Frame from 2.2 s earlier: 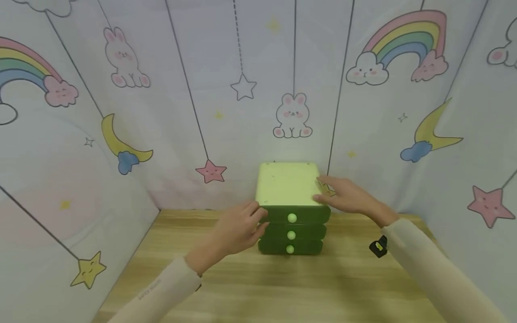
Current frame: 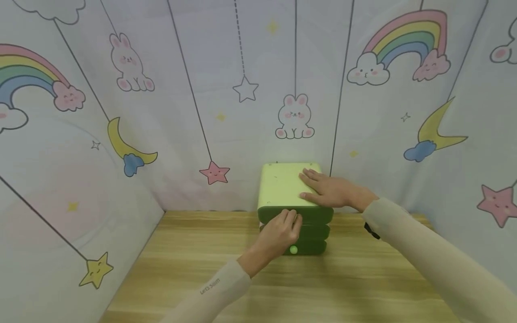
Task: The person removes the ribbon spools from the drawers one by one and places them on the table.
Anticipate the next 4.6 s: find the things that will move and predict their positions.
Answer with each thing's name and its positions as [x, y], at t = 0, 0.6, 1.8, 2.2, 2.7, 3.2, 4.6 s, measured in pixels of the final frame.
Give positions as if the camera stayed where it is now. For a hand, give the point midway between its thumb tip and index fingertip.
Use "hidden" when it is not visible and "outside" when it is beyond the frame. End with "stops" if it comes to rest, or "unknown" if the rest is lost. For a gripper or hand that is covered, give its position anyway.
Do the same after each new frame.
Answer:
top green drawer with round knob: [296, 214] [296, 214] [297, 223] [298, 228] [299, 237] [299, 242] [300, 246]
left hand: [292, 217] [291, 215] [292, 224] [293, 229] [294, 239] [295, 246] [297, 255]

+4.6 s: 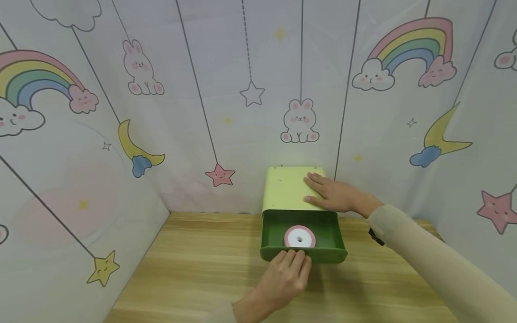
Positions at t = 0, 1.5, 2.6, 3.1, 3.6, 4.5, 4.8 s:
pink ribbon spool: [300, 238] [300, 238] [310, 238] stops
left hand: [300, 257] [297, 231] [300, 239] [298, 240] [298, 240] [296, 238] [301, 239]

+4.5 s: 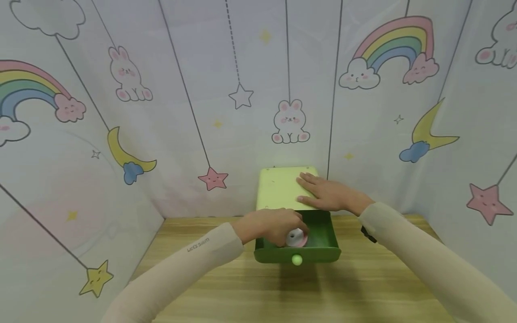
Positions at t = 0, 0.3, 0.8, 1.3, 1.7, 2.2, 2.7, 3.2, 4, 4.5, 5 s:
pink ribbon spool: [296, 237] [295, 235] [292, 232] [288, 227] [275, 215] [253, 210] [236, 214] [230, 222] [231, 229] [230, 234] [232, 235]
left hand: [290, 238] [295, 238] [291, 234] [290, 229] [276, 216] [255, 212] [236, 215] [230, 222] [230, 229] stops

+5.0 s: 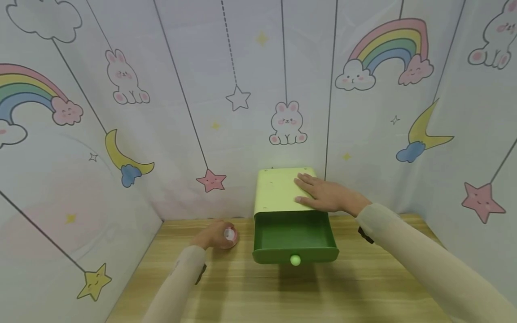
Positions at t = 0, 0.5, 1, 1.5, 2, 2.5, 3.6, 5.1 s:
left hand: [229, 235] [232, 235] [233, 236] [236, 233] [238, 224] [236, 214] [275, 243] [296, 264]

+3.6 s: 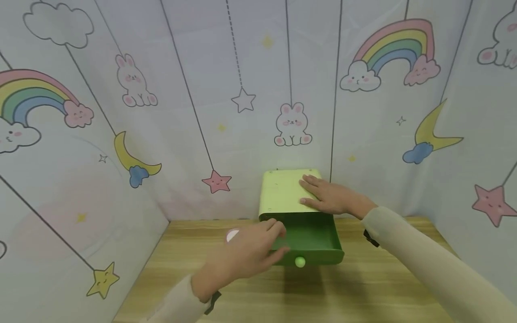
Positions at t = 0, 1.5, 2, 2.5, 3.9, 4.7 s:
top green drawer with round knob: [301, 252] [301, 252] [300, 252] [300, 251] [299, 237] [297, 225]
left hand: [280, 242] [302, 264] [300, 263] [300, 262] [296, 244] [291, 228]

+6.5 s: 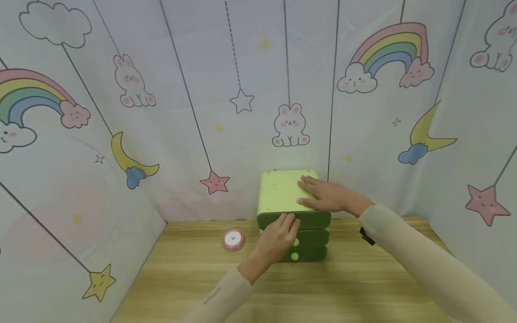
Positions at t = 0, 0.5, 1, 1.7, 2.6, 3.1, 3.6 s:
middle green drawer with round knob: [301, 238] [301, 238] [295, 237] [295, 237] [297, 244] [298, 251] [299, 258]
left hand: [290, 222] [293, 236] [292, 244] [291, 241] [293, 246] [295, 256] [298, 266]

